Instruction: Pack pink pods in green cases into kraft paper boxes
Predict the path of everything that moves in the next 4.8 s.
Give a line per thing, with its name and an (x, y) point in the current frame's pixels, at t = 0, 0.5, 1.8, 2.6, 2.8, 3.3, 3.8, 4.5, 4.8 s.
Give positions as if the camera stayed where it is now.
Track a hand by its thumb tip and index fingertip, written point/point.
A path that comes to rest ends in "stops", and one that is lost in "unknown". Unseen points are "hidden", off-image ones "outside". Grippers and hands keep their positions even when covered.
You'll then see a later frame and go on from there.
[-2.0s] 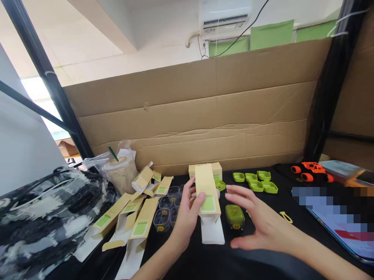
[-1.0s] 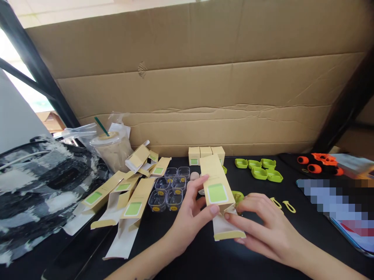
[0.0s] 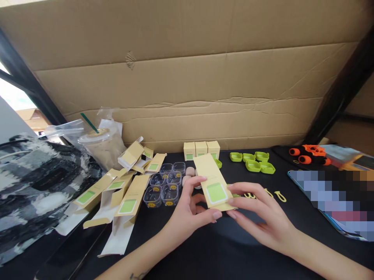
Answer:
kraft paper box with green label: (214, 187) (215, 189) (241, 227) (233, 226) (235, 227) (233, 226) (233, 220) stops
assembled green case with pod: (232, 192) (232, 192) (231, 185) (233, 209) (234, 210) (230, 215) hidden hidden hidden
left hand: (222, 215)/(206, 182) (220, 216)/(209, 187) (234, 250)/(222, 219) (228, 238)/(218, 209) (228, 238)/(218, 210) (229, 238)/(220, 210) (227, 240)/(230, 202) (225, 237)/(216, 207) (225, 237)/(225, 203)
right hand: (236, 209)/(230, 205) (233, 210)/(228, 210) (231, 197)/(228, 171) (235, 226)/(221, 202) (236, 226)/(222, 202) (235, 230)/(225, 203) (245, 209)/(230, 193) (228, 197)/(227, 201) (227, 197)/(223, 196)

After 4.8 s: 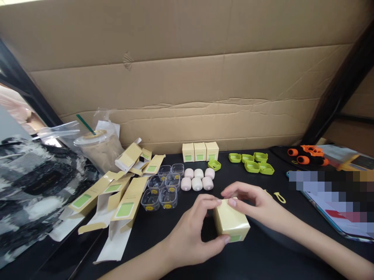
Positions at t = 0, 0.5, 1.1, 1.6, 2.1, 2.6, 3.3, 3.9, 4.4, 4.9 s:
kraft paper box with green label: (231, 221) (229, 221) (177, 145) (177, 150) (176, 153) stops
green case lid: (252, 167) (252, 167) (252, 167) (252, 167) (240, 170) (228, 173) (217, 203) (216, 196) (216, 198) (216, 200)
yellow plastic loop: hidden hidden (246, 195) (246, 195) (246, 195) (246, 195) (246, 195) (225, 186) (218, 198) (217, 199)
left hand: (224, 241)/(225, 205) (223, 241)/(220, 207) (224, 246)/(212, 234) (227, 245)/(216, 229) (229, 259)/(224, 255) (214, 202)/(223, 206) (209, 198)/(220, 201) (211, 198)/(215, 189) (214, 203)/(219, 191) (214, 204)/(219, 196)
right hand: (227, 199)/(223, 198) (235, 243)/(222, 210) (174, 144)/(177, 134) unknown

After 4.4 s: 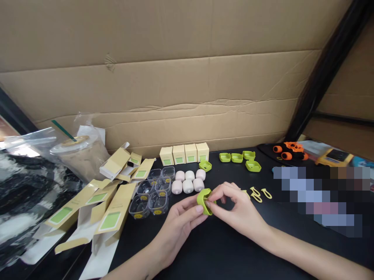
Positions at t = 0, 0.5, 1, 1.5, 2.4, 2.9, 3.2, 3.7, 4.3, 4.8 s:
green case lid: (204, 201) (205, 203) (206, 205) (206, 208) (219, 231) (210, 208) (208, 215) (210, 224) (198, 214) (207, 220)
yellow plastic loop: (207, 200) (207, 202) (206, 204) (205, 206) (214, 229) (209, 209) (208, 214) (211, 220) hidden hidden
pink pod: (199, 184) (199, 184) (199, 184) (199, 184) (199, 184) (199, 184) (199, 184) (206, 188) (209, 209) (208, 211)
left hand: (204, 206)/(209, 193) (204, 207)/(209, 198) (207, 206)/(207, 202) (208, 212)/(201, 211) (204, 230)/(205, 232) (202, 203)/(210, 200) (204, 210)/(213, 209) (207, 225)/(210, 212) (197, 205)/(212, 209) (200, 208)/(216, 211)
right hand: (209, 201)/(211, 206) (209, 203)/(210, 211) (210, 204)/(209, 210) (208, 216)/(204, 197) (218, 246)/(211, 215) (217, 219)/(205, 201) (212, 190)/(203, 181) (205, 194)/(203, 186) (210, 218)/(198, 203) (208, 223)/(195, 201)

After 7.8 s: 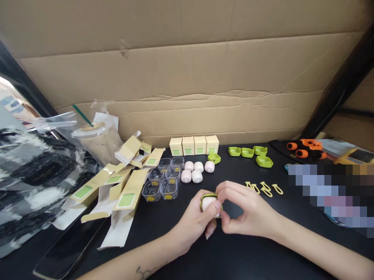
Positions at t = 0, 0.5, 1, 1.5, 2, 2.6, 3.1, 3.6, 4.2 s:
green case lid: (208, 198) (209, 198) (211, 200) (246, 169) (254, 163) (250, 167) (220, 197) (219, 199) (217, 201)
pink pod: (209, 205) (213, 205) (211, 203) (242, 158) (244, 154) (238, 159) hidden hidden hidden
clear plastic case bottom: (169, 188) (169, 188) (169, 188) (169, 188) (167, 190) (217, 207) (211, 207) stops
left hand: (223, 200)/(217, 202) (224, 200)/(220, 204) (219, 195)/(217, 200) (214, 194)/(212, 184) (175, 189)/(166, 186) (221, 222)/(225, 222) (222, 220)/(208, 187) (223, 220)/(211, 192) (219, 221)/(210, 188)
right hand: (228, 209)/(222, 211) (228, 208)/(224, 212) (226, 210)/(217, 200) (246, 158)/(235, 149) (247, 150)/(240, 154) (244, 155)/(232, 149) (217, 210)/(212, 188) (217, 210)/(211, 192) (217, 212)/(213, 199)

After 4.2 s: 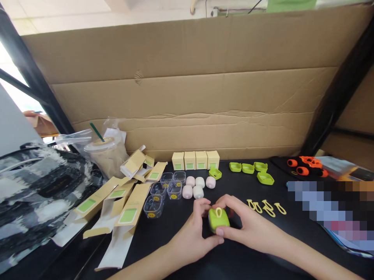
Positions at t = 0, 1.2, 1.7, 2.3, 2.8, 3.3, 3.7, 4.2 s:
green case lid: (219, 219) (231, 210) (235, 207) (234, 204) stops
yellow plastic loop: (219, 212) (228, 201) (228, 199) (234, 197) stops
clear plastic case bottom: (213, 227) (225, 219) (228, 216) (235, 217) (235, 217) (235, 217) hidden hidden
kraft paper box with green label: (133, 163) (133, 163) (137, 157) (201, 201) (205, 213) (213, 213) (207, 200) (211, 206)
left hand: (222, 241)/(212, 205) (170, 166)/(169, 162) (142, 160)/(139, 155) (191, 179)/(186, 168) (199, 197)/(220, 204) (199, 201)/(216, 210) (199, 200)/(185, 179) (217, 234)/(204, 199)
right hand: (219, 230)/(215, 216) (234, 218)/(222, 202) (233, 220)/(223, 200) (228, 222)/(224, 172) (221, 224)/(217, 186) (220, 226)/(214, 196) (224, 232)/(213, 210) (228, 227)/(217, 220)

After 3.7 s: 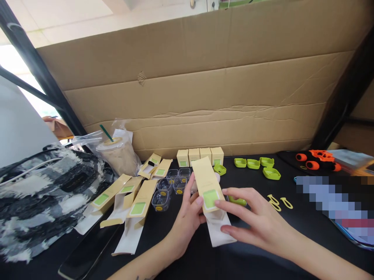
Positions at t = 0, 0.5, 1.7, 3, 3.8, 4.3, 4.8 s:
green case lid: (237, 200) (237, 200) (237, 200) (230, 179) (230, 209) (229, 217) (222, 219)
yellow plastic loop: (237, 192) (237, 192) (237, 192) (238, 173) (230, 200) (231, 213) (225, 216)
clear plastic case bottom: hidden hidden hidden (218, 183) (226, 221) hidden hidden
kraft paper box with green label: (210, 194) (214, 200) (215, 200) (237, 228) (234, 231) (232, 232) (228, 226)
left hand: (202, 194)/(189, 175) (220, 226)/(207, 194) (213, 211)/(210, 194) (230, 252)/(218, 220) (228, 242)/(218, 216) (226, 242)/(220, 214) (224, 241)/(215, 206)
right hand: (226, 224)/(216, 204) (231, 219)/(220, 212) (228, 226)/(223, 214) (227, 193)/(224, 170) (234, 228)/(222, 201) (231, 229)/(223, 214) (237, 217)/(225, 204)

